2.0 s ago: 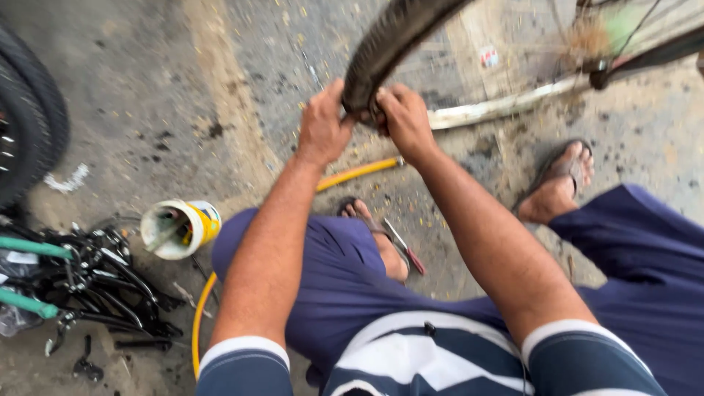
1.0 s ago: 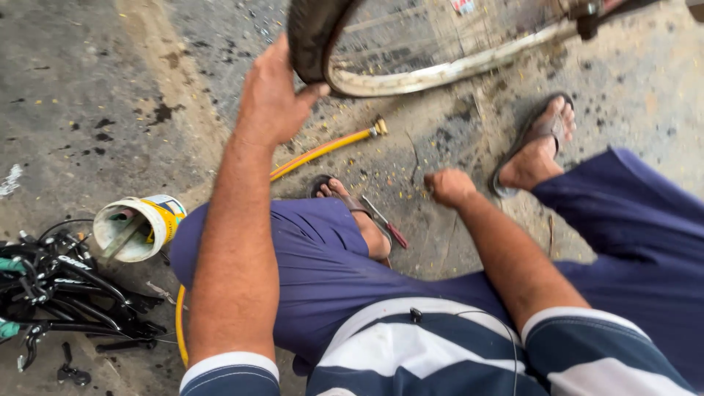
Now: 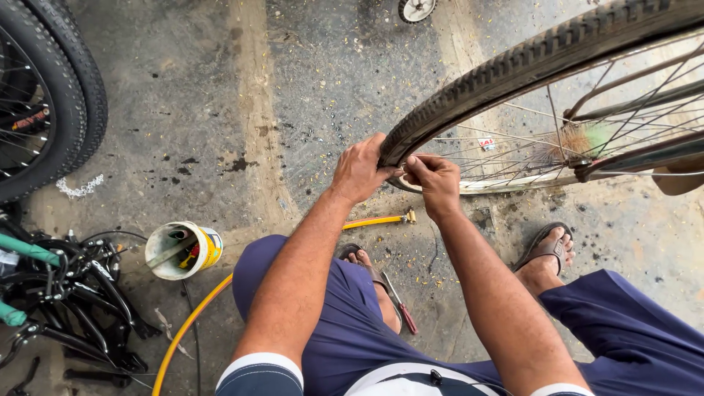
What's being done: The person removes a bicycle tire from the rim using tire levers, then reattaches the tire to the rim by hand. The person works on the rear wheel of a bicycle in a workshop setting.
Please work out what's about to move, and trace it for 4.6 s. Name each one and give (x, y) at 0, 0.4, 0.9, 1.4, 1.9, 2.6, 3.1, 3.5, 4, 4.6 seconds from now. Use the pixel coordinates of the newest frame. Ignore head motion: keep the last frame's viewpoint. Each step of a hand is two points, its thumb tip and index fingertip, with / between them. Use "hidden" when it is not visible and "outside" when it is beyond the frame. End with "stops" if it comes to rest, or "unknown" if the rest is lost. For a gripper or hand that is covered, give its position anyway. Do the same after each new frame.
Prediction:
yellow air hose with brass nozzle: (350, 224) (350, 224) (350, 224) (350, 224) (350, 224) (350, 224) (329, 235) (387, 246) (401, 266) (389, 256)
left hand: (402, 171)/(386, 148) (402, 171)/(388, 148) (400, 166)/(388, 148) (398, 164)/(385, 147) (396, 165)/(386, 151) (366, 186)/(361, 146) (324, 239)/(322, 233) (356, 262)/(354, 257) (389, 86)/(400, 112) (403, 107)/(445, 137)
right hand: (410, 156)/(408, 155) (416, 150)/(408, 161) (413, 146)/(405, 152) (410, 152)/(398, 159) (405, 145)/(395, 155) (410, 163)/(409, 171) (409, 261)/(414, 266) (469, 206)/(452, 206) (434, 179)/(416, 190) (433, 179)/(413, 191)

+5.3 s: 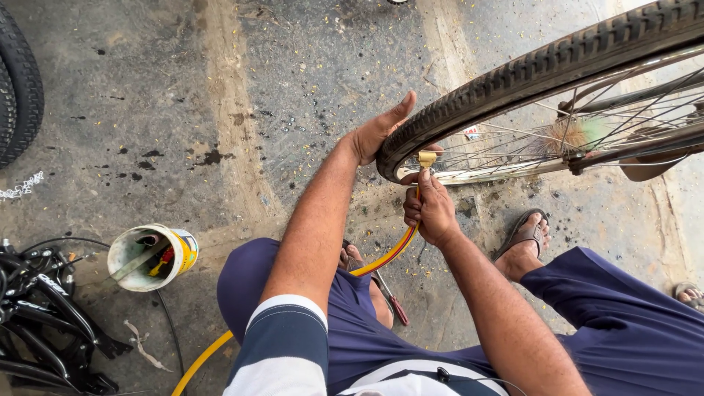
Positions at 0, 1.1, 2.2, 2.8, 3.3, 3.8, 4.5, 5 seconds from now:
bicycle with worn spoked wheel: (565, 134) (575, 132) (571, 127) (572, 128) (588, 134) (587, 129) (580, 128) hidden
yellow air hose with brass nozzle: (391, 255) (413, 255) (410, 250) (404, 252) (395, 253) (381, 253) stops
left hand: (406, 98)/(436, 128) (400, 88)/(441, 120) (400, 81)/(439, 118) (397, 83)/(433, 120) (425, 106)/(428, 81) (441, 115)/(426, 76) (438, 114)/(424, 77) unknown
right hand: (427, 169)/(406, 183) (414, 168)/(403, 187) (413, 162)/(408, 184) (412, 161)/(409, 184) (425, 200)/(427, 207) (404, 186)/(404, 181) (423, 142)/(422, 138) (405, 137)/(398, 151)

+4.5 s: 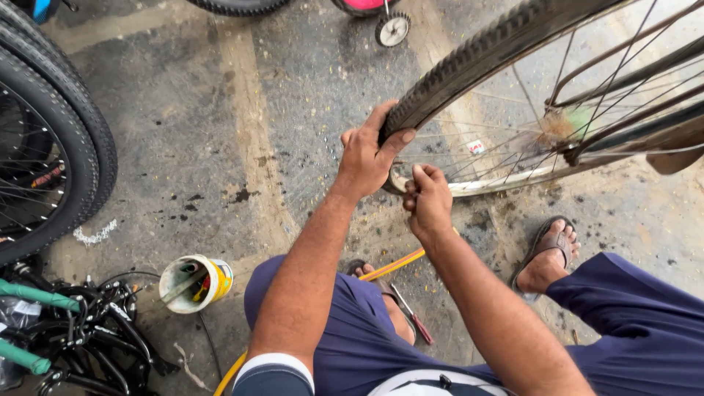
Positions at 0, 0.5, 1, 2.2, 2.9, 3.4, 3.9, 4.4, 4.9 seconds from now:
bicycle with worn spoked wheel: (557, 128) hidden hidden (492, 122) (532, 121) stops
wooden-handled screwdriver: hidden hidden hidden hidden (370, 330) (313, 288) (255, 330) (365, 153) (348, 128)
right hand: (415, 161)/(416, 158) (398, 159)/(394, 172) (397, 162)/(396, 173) (419, 298)/(400, 260) (495, 306)/(487, 279) (497, 302)/(492, 283) (456, 298)/(456, 285) (391, 186)/(391, 169) (414, 170)/(416, 165)

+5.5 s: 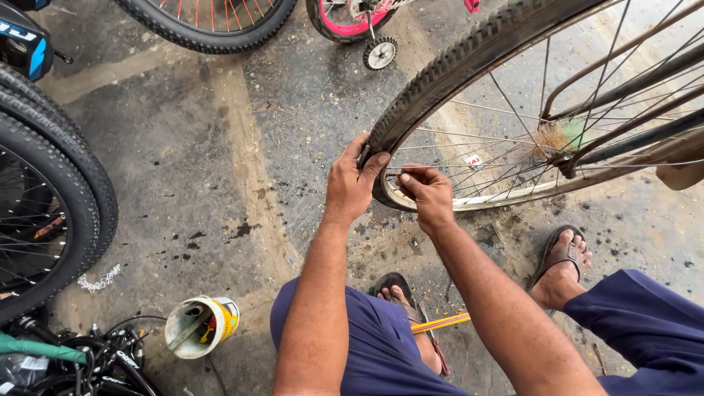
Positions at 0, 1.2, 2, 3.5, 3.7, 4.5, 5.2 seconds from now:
bicycle with worn spoked wheel: (550, 140) (552, 139) (550, 146) (420, 181) (543, 136) stops
wooden-handled screwdriver: (363, 156) (361, 163) (358, 170) (370, 205) (308, 191) (229, 365) outside
small white and yellow tool bucket: (201, 326) (201, 326) (201, 326) (201, 326) (201, 326) (198, 323) outside
left hand: (388, 155)/(375, 136) (389, 165)/(379, 142) (386, 170)/(376, 150) (441, 198)/(431, 183) (359, 167)/(359, 160) (191, 337)/(196, 355) outside
right hand: (404, 175)/(403, 166) (404, 162)/(399, 177) (405, 217)/(413, 226) unknown

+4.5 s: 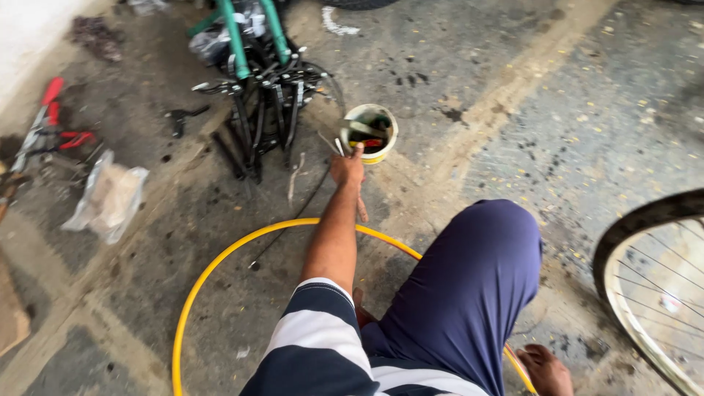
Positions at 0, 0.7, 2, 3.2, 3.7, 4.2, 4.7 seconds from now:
bicycle with worn spoked wheel: (665, 286) (665, 286) (665, 286) (665, 286) (665, 286) (665, 286) outside
yellow air hose with brass nozzle: (308, 221) (308, 221) (486, 334) (499, 329) stops
wooden-handled screwdriver: (352, 181) (236, 242) hidden hidden hidden hidden hidden
small white and yellow tool bucket: (368, 134) (251, 191) hidden hidden hidden hidden hidden
left hand: (360, 137)/(344, 150) (239, 206)/(236, 203) (325, 186)/(318, 185) (443, 213)/(437, 205) (415, 239)/(407, 242) (410, 245)/(403, 247) (407, 238)/(401, 237)
right hand: (506, 337)/(517, 333) (485, 353)/(497, 327) (487, 359)/(499, 352) (554, 305)/(555, 305) (682, 235)/(689, 228) (683, 228)/(671, 228) (683, 229)/(671, 230)

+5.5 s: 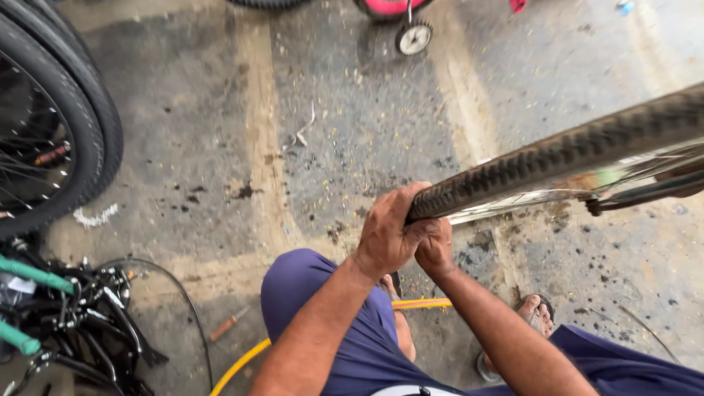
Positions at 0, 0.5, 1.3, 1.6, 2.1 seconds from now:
yellow air hose with brass nozzle: (407, 305) (407, 305) (407, 305) (409, 309) (376, 255)
left hand: (441, 226)/(430, 183) (439, 230)/(425, 186) (428, 213)/(411, 174) (413, 218)/(401, 190) (308, 219)/(304, 200)
right hand: (410, 223)/(407, 217) (424, 226)/(416, 220) (424, 226)/(429, 213) (415, 321)/(424, 300) (393, 262)/(397, 251)

